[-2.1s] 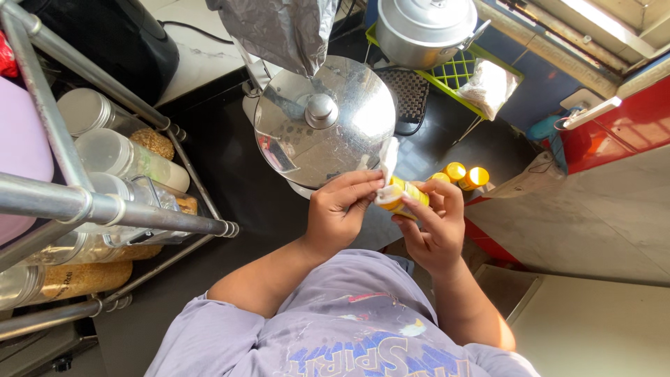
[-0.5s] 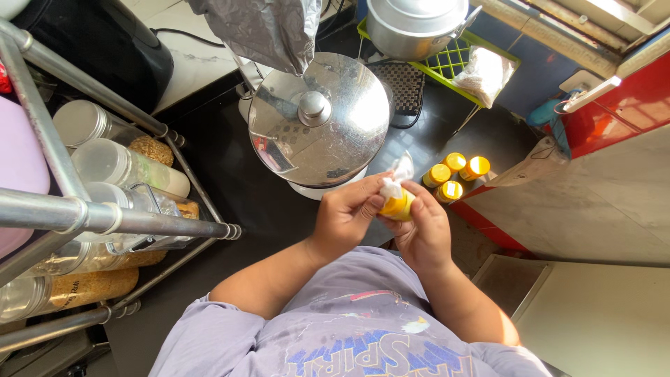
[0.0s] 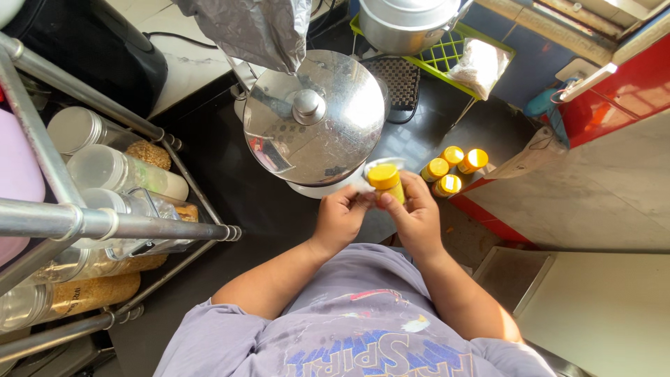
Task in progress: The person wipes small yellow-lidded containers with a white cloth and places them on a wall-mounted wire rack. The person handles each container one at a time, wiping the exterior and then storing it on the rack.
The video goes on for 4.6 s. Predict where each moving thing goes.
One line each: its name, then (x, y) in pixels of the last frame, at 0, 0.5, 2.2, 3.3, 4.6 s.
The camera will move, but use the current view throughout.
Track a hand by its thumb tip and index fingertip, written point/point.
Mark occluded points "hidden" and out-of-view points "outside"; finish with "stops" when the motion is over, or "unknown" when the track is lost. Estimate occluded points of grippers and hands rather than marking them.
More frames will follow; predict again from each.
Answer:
white cloth: (366, 180) (376, 205) hidden hidden (383, 181)
small yellow-lidded spice jar: (386, 183) (434, 200) hidden hidden hidden
right hand: (384, 198)/(387, 173) (430, 216)/(456, 183) unknown

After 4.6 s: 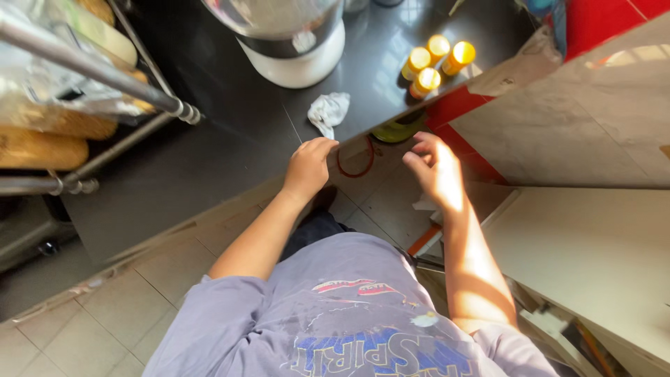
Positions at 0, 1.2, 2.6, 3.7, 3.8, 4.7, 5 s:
white cloth: (328, 112) (421, 124) (290, 236) (236, 218) (232, 213) (257, 217) (263, 220)
small yellow-lidded spice jar: (424, 84) (418, 160) (313, 240) (273, 227) (269, 213) (268, 234) (293, 235)
left hand: (326, 150)/(337, 140) (392, 153)/(406, 133) (293, 246)/(283, 222) (279, 231)/(258, 223) (260, 226)/(234, 210) (280, 237)/(265, 209) (308, 261)/(264, 225)
right hand: (407, 158)/(417, 134) (400, 169)/(404, 148) (316, 241)/(306, 226) (279, 227)/(256, 200) (283, 218)/(260, 185) (288, 229)/(278, 207) (309, 244)/(304, 205)

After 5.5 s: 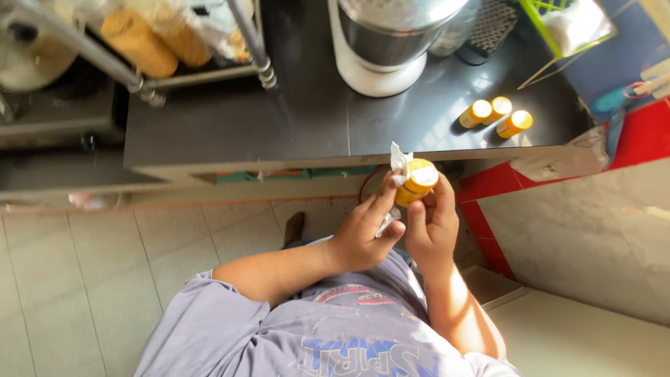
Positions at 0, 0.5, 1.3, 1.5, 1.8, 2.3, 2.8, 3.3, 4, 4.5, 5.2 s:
white cloth: (398, 168) (404, 151) (388, 150) (367, 156) (360, 164) (339, 160) (308, 153) (314, 149) (342, 140) (305, 135) (311, 131)
small yellow-lidded spice jar: (416, 181) (398, 175) (397, 171) (383, 165) (372, 171) (346, 173) (314, 164) (313, 160) (358, 167) (432, 205) (622, 338)
left hand: (402, 229)/(395, 172) (374, 187)/(394, 148) (367, 183)/(388, 152) (360, 175)/(372, 133) (358, 180)/(366, 143) (318, 158)/(338, 139) (298, 165)/(301, 144) (296, 157)/(303, 147) (334, 144)/(334, 141) (357, 166)/(360, 129) (594, 332)/(642, 321)
right hand: (413, 200)/(429, 171) (394, 190)/(422, 169) (387, 189)/(425, 161) (373, 186)/(407, 148) (359, 187)/(384, 151) (335, 189)/(349, 152) (325, 175)/(319, 143) (307, 166)/(313, 141) (348, 177)/(366, 155) (413, 209)/(466, 209) (590, 344)/outside

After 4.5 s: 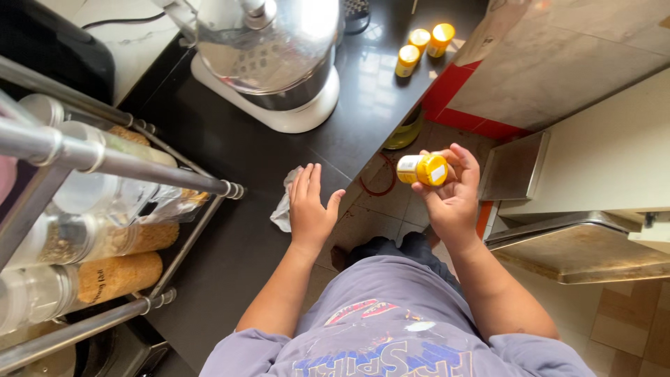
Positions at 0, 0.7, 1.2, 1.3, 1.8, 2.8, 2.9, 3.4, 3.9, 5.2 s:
white cloth: (285, 204) (286, 197) (286, 197) (286, 197) (286, 197) (286, 197) (286, 197) (286, 197) (286, 197) (321, 147)
small yellow-lidded spice jar: (423, 170) (663, 130) outside hidden hidden hidden hidden hidden hidden hidden
small yellow-lidded spice jar: (406, 61) (406, 61) (406, 61) (406, 61) (406, 61) (406, 61) (406, 61) (406, 61) (406, 61) (404, 40)
left hand: (342, 192)/(317, 166) (637, 145)/(664, 107) outside unknown
right hand: (413, 186)/(450, 149) (643, 157)/outside unknown

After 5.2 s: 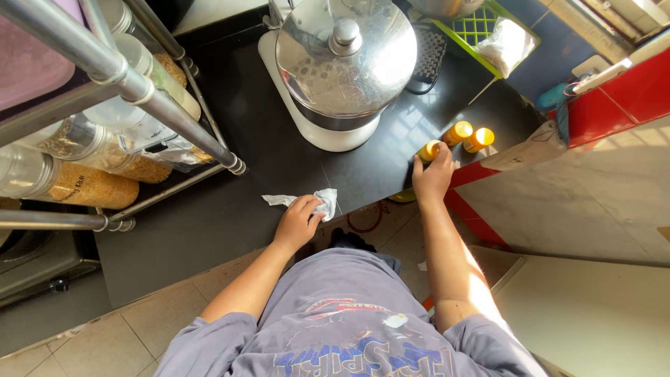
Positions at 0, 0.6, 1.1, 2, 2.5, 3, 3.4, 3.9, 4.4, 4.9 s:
white cloth: (312, 202) (299, 199) (332, 204) (331, 239) (287, 230) (291, 264) (273, 280) (247, 297) (107, 322) (81, 360)
small yellow-lidded spice jar: (430, 151) (341, 199) (328, 225) (350, 241) (307, 252) (305, 281) (284, 292) (260, 293) (129, 336) outside
left hand: (325, 214)/(320, 202) (305, 206)/(304, 203) (326, 226)/(326, 195) (340, 241)/(333, 243) (332, 259)/(316, 220) (313, 270)/(315, 241) (284, 285)/(289, 254) (268, 285)/(275, 256) (170, 325)/(161, 298) (123, 360)/(112, 325)
right hand: (416, 155)/(439, 142) (341, 212)/(341, 183) (329, 230)/(335, 190) (360, 234)/(354, 198) (317, 266)/(324, 226) (329, 241)/(319, 236) (309, 293)/(299, 272) (290, 294)/(282, 287) (201, 290)/(185, 287) (182, 301)/(181, 297)

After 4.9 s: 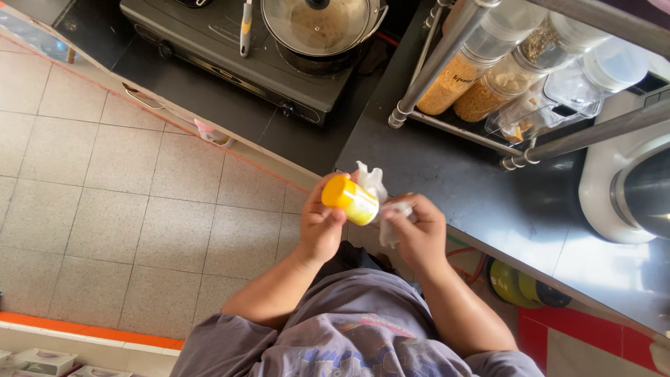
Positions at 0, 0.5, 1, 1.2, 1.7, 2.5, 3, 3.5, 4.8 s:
white cloth: (379, 199) (399, 242) (394, 288) (390, 322) (353, 367) (355, 319) (389, 334) (425, 293) outside
small yellow-lidded spice jar: (350, 199) (376, 238) (374, 288) (364, 318) (319, 361) (332, 351) (360, 315) (403, 273) outside
left hand: (342, 212)/(344, 175) (374, 261)/(372, 217) (384, 299)/(382, 262) (377, 327)/(372, 292) (336, 372)/(325, 336) (354, 361)/(329, 323) (373, 322)/(366, 289) (416, 283)/(413, 264) outside
right hand: (390, 211)/(393, 207) (400, 258)/(402, 245) (402, 308)/(401, 286) (382, 326)/(382, 313) (341, 376)/(332, 359) (343, 322)/(326, 310) (380, 303)/(345, 266) (402, 316)/(435, 284) outside

